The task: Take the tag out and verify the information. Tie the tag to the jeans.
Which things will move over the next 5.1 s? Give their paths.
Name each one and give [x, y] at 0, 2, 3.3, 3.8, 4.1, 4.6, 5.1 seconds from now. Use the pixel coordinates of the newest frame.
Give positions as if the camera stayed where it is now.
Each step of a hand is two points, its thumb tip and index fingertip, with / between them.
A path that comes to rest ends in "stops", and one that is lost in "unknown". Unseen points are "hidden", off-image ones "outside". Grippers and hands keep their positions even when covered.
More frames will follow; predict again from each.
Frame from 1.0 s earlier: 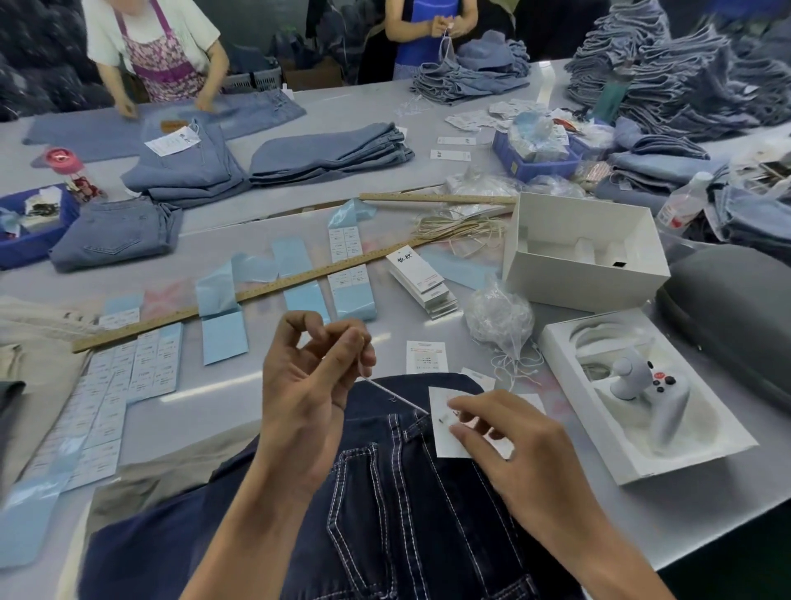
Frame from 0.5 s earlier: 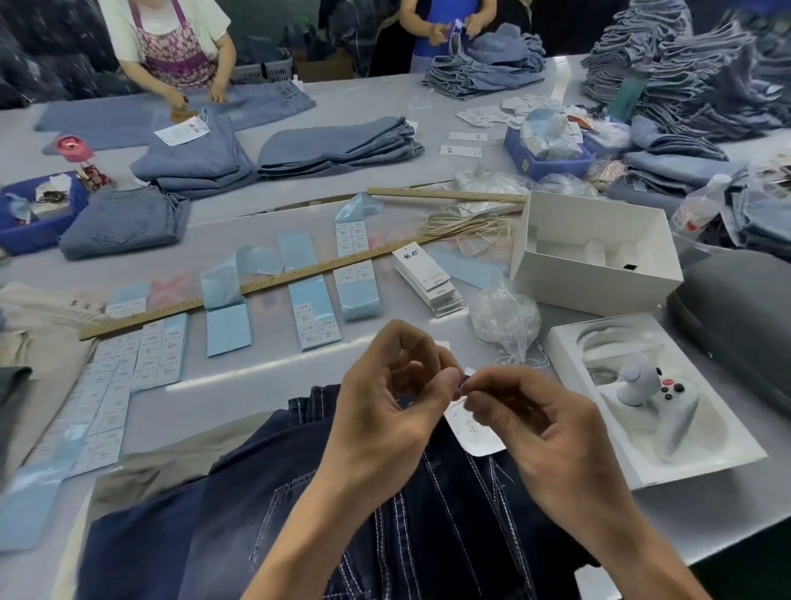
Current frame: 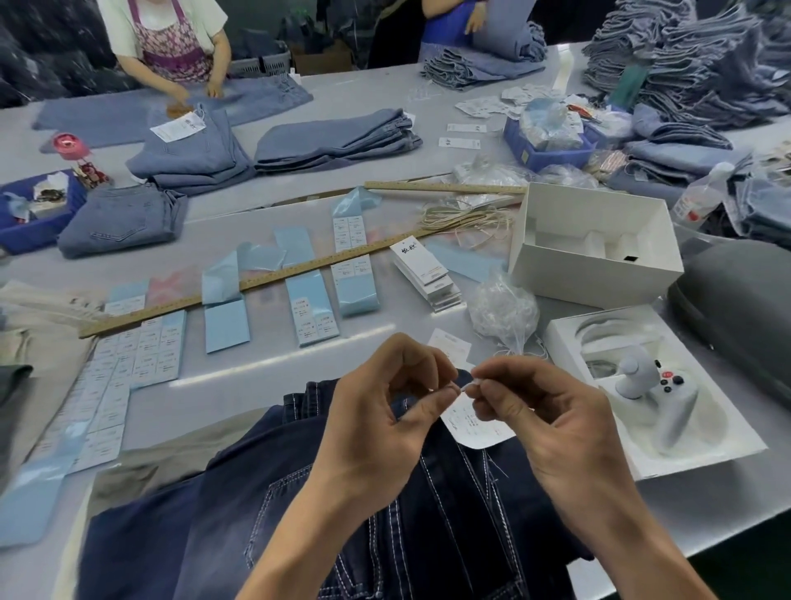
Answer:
olive green jeans: [10, 390] [10, 390] outside outside outside [314, 588] [291, 537]
white hang tag: [476, 422] hidden hidden [431, 452] hidden hidden hidden
white tag string: [462, 388] hidden hidden [379, 417] hidden hidden hidden
left hand: [454, 388]/[434, 385] [86, 469]/[78, 447] outside unknown
right hand: [485, 388]/[479, 364] [307, 464]/[259, 456] outside [245, 330]/[216, 334] unknown

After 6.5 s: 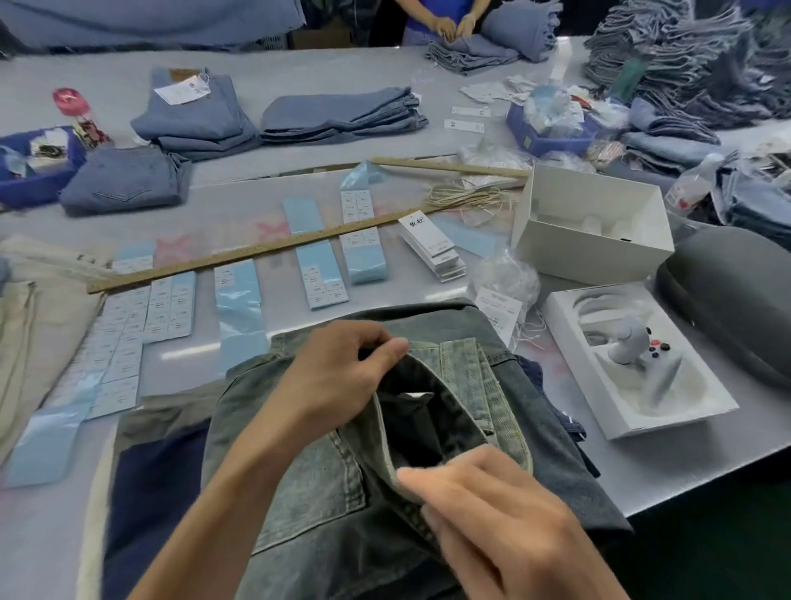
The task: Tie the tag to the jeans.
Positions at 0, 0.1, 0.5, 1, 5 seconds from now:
left hand: [405, 340]/[395, 368] [413, 335]/[403, 365] [422, 329]/[416, 357] [422, 394]/[427, 382] [357, 238]/[365, 229]
right hand: [432, 489]/[405, 472] [459, 454]/[440, 435] [425, 391]/[426, 369] [438, 386]/[436, 363] [380, 236]/[378, 236]

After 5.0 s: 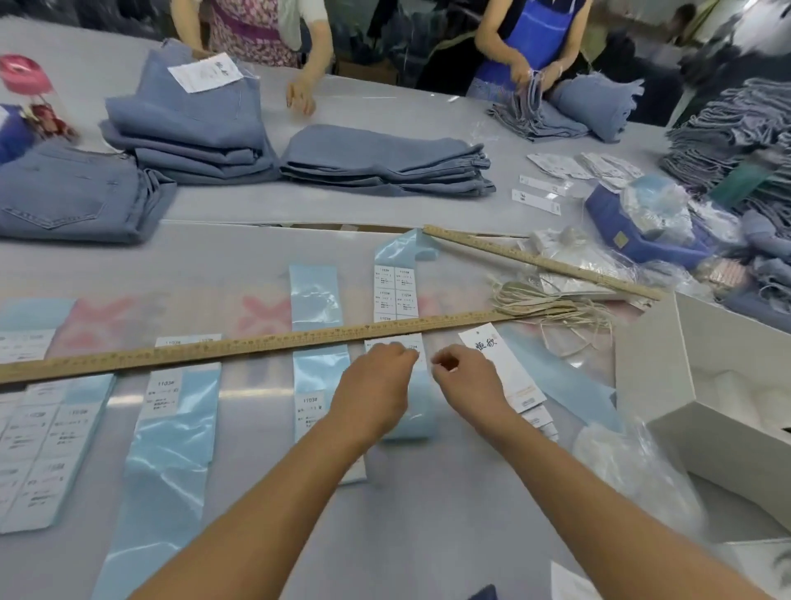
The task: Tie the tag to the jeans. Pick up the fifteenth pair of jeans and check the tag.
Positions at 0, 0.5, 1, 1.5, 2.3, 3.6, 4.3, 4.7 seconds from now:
white hang tag: [504, 365] [504, 365] [504, 365] [504, 365] [504, 365] [523, 372] outside outside
white size sticker: [409, 350] [414, 360] [410, 364] [411, 349] [473, 343] [639, 406] outside hidden
left hand: [400, 368]/[413, 352] [425, 373]/[419, 356] [421, 366]/[416, 357] [407, 344]/[406, 347] [461, 356]/[460, 367] [523, 353]/[521, 351] unknown
right hand: [436, 367]/[430, 363] [431, 377]/[429, 366] [421, 375]/[420, 376] [422, 385]/[419, 384] [480, 344]/[479, 350] [642, 415]/[648, 422] outside unknown

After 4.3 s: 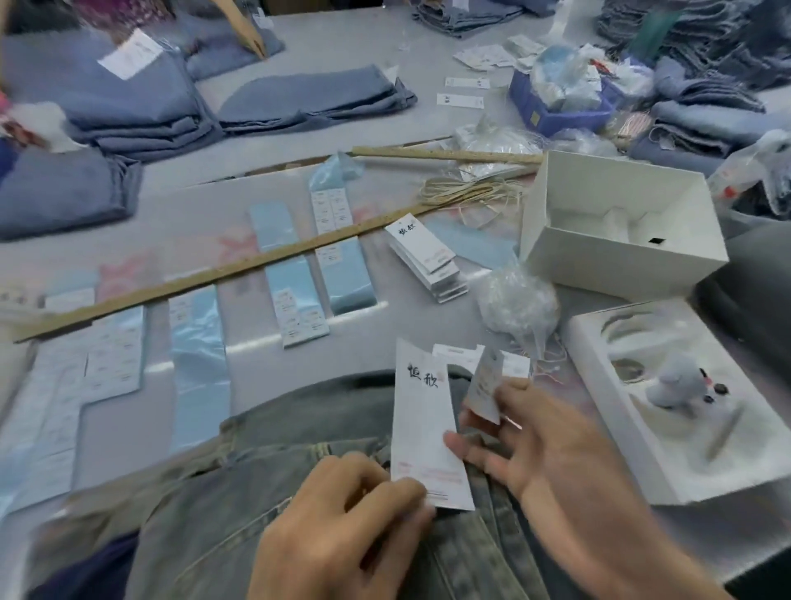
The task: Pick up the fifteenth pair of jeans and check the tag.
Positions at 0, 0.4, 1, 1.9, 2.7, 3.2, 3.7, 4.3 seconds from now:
white hang tag: [428, 427] [428, 445] [439, 420] [390, 481] [421, 430] [484, 473] [522, 510] [501, 517]
white size sticker: [484, 384] [446, 397] [439, 445] [393, 489] [422, 434] [482, 490] [525, 527] [502, 557]
white tag string: hidden hidden hidden hidden [557, 368] [573, 365] [523, 343] [494, 377]
left hand: [440, 515]/[430, 513] [431, 377]/[422, 396] [396, 401]/[434, 395] [372, 399]/[377, 385] [418, 357]/[430, 360] [461, 364]/[483, 377] [442, 415]/[519, 360] [510, 410]/[505, 377]
right hand: [489, 388]/[475, 393] [466, 400]/[455, 415] [461, 429]/[462, 452] [492, 461]/[481, 437] [566, 373]/[559, 376] [575, 396]/[579, 334] [506, 379]/[530, 323] [509, 396]/[506, 350]

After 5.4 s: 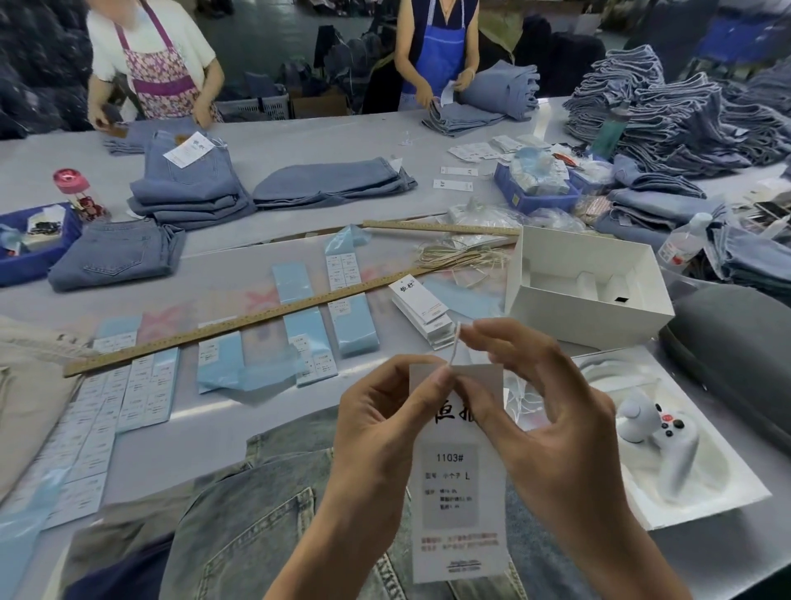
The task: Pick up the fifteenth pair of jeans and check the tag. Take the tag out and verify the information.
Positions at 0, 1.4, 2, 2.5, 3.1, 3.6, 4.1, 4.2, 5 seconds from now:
olive green jeans: [352, 526] [352, 526] [352, 526] [352, 526] [373, 585] [361, 593] [366, 571] [370, 566] [381, 561]
white hang tag: [459, 473] [430, 476] [442, 469] [461, 434] [478, 404] [458, 403] [458, 403] [458, 403] [446, 398]
white size sticker: [451, 485] [422, 491] [431, 480] hidden hidden hidden hidden hidden hidden
white tag string: [456, 344] [424, 387] [434, 378] [642, 349] [401, 449] [381, 433] [364, 444] [362, 442] [350, 402]
left hand: [452, 374]/[455, 373] [397, 395]/[383, 365] [406, 351]/[385, 329] [627, 270]/[637, 250] [390, 442]/[390, 447] [369, 427]/[376, 429] [370, 446]/[382, 443] [372, 443]/[381, 439] [307, 363]/[316, 359]
right hand: [457, 384]/[478, 331] [473, 410]/[462, 387] [507, 420]/[479, 388] [658, 299]/[681, 272] [411, 469]/[411, 464] [398, 431]/[404, 447] [387, 439]/[386, 454] [389, 440]/[387, 453] [421, 433]/[403, 414]

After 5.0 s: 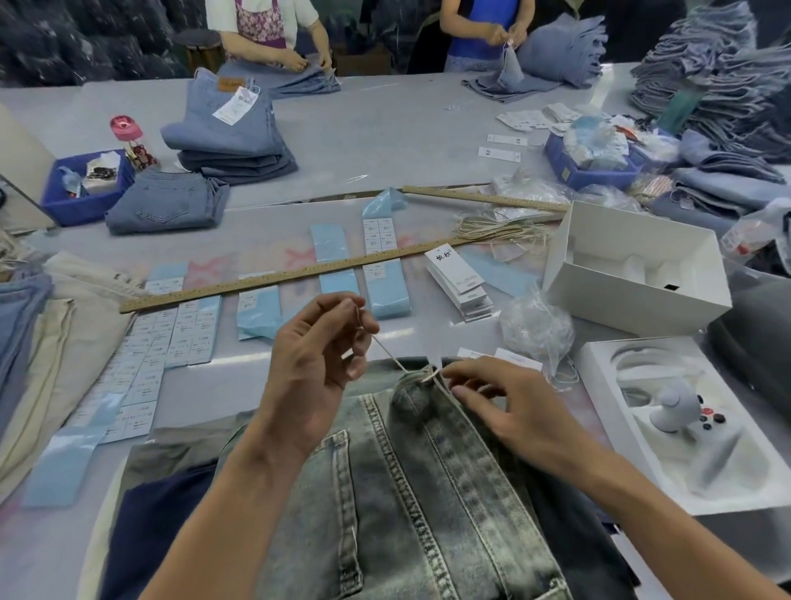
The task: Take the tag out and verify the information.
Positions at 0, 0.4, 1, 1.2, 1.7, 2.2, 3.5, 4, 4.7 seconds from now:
white hang tag: [482, 362] [448, 345] [461, 431] [447, 466] [420, 458] [422, 466] [431, 471] [426, 466] hidden
white size sticker: hidden hidden hidden [441, 469] [419, 456] [420, 462] [430, 462] [425, 464] hidden
white tag string: [391, 354] [388, 336] [391, 323] [406, 319] [418, 365] [483, 359] [477, 379] [442, 370] hidden
left hand: [354, 310]/[363, 307] [356, 259]/[366, 262] [357, 236]/[364, 241] [374, 243]/[383, 245] [428, 324]/[429, 314] [470, 367]/[480, 346] [483, 383]/[470, 361] [403, 373]/[406, 364] [45, 466]/[32, 458]
right hand: [455, 392]/[439, 372] [494, 326]/[496, 297] [449, 499]/[433, 451] [458, 440]/[435, 414] [450, 382]/[449, 379] [510, 377]/[500, 357] [488, 392]/[484, 382] [485, 349]/[475, 333] [170, 424]/[132, 431]

